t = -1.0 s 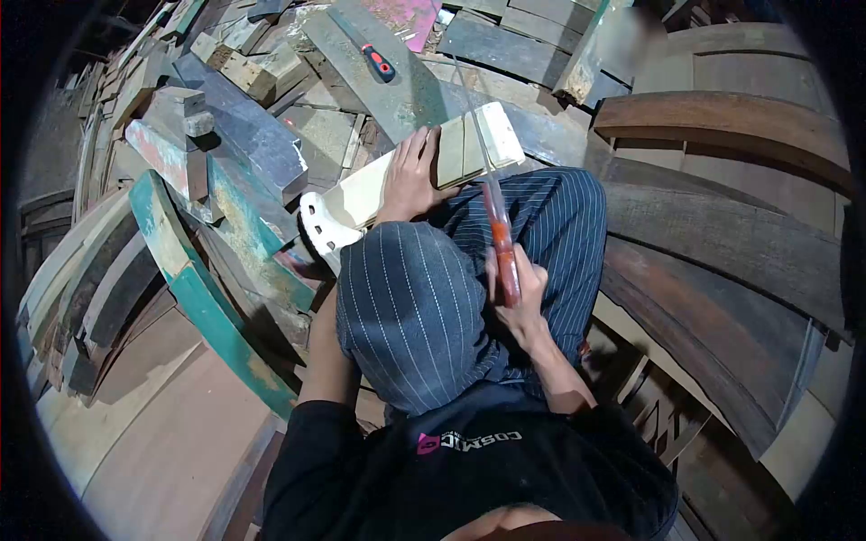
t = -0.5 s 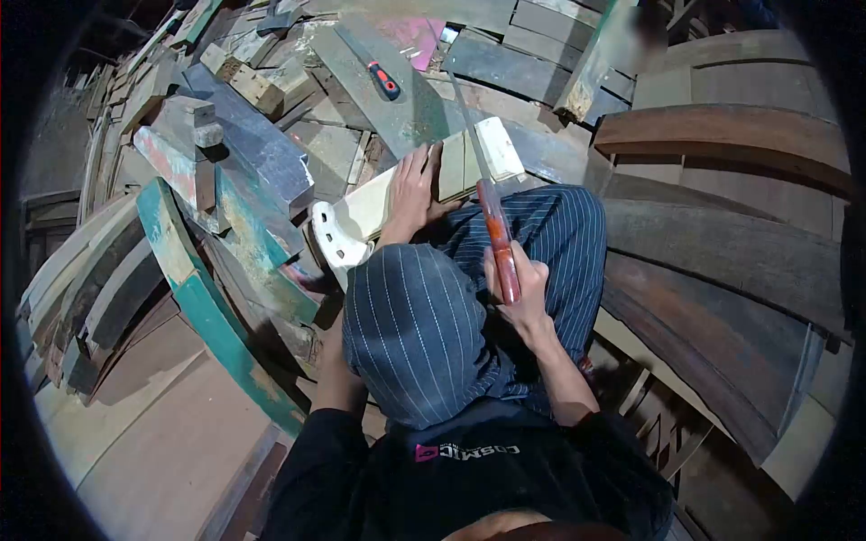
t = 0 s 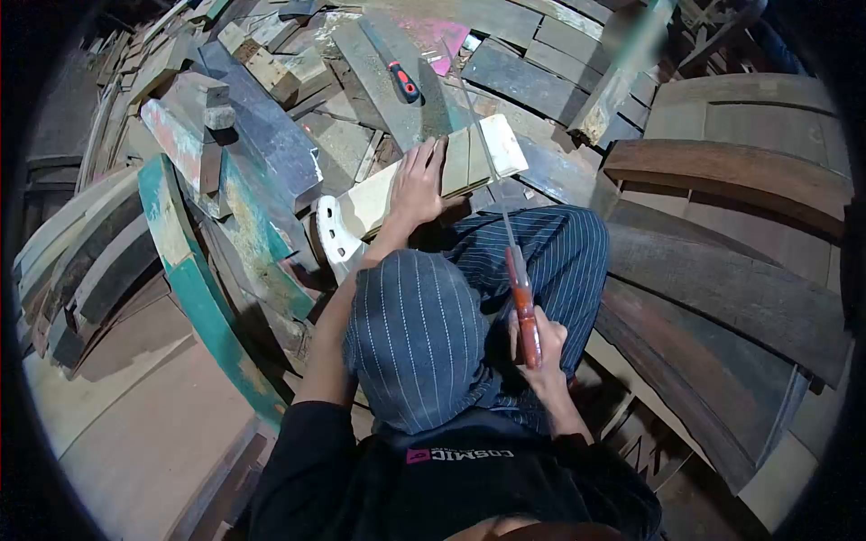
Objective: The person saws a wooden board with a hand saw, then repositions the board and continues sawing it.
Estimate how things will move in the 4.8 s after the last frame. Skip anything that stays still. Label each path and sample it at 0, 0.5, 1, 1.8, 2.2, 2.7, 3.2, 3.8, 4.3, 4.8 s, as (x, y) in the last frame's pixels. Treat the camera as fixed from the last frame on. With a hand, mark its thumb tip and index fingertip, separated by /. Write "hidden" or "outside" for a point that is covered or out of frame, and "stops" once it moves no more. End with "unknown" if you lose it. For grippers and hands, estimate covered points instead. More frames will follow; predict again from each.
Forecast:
hand saw with red-brown handle: (516, 260) (511, 269) (503, 218) (492, 208) (523, 297) (526, 316) (508, 248) (515, 256) (476, 194) (534, 325)
right hand: (512, 308)/(515, 304) (505, 329)/(509, 305) (495, 279)/(500, 264) (486, 277)/(508, 257) (515, 362)/(531, 342) (506, 382)/(525, 359) (502, 309)/(520, 291) (511, 313)/(529, 298) (465, 259)/(486, 237) (523, 387)/(543, 367)

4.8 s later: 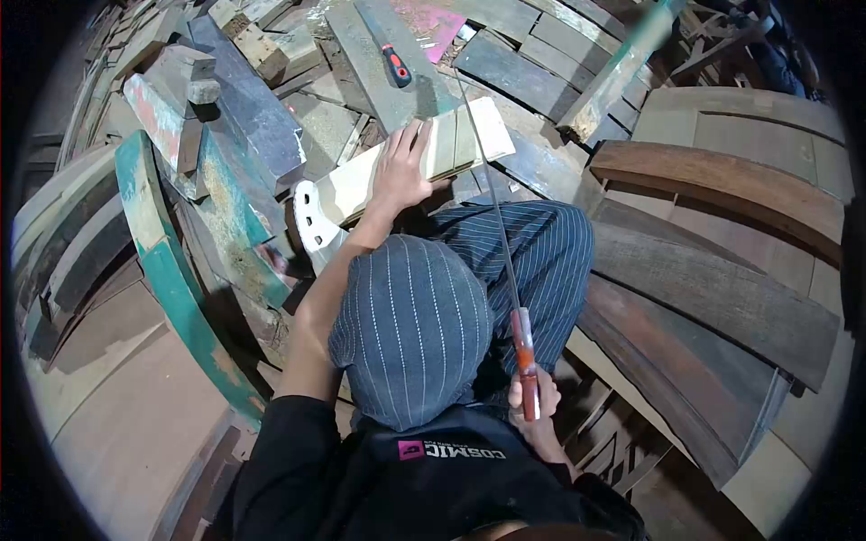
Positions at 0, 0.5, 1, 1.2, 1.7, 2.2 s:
hand saw with red-brown handle: (520, 319) (504, 252) (508, 282) (501, 256) (503, 253) (484, 168)
right hand: (507, 381)/(527, 362) (494, 313)/(510, 299) (494, 348)/(511, 339) (491, 320)/(506, 304) (491, 303)/(501, 301) (480, 227)/(499, 220)

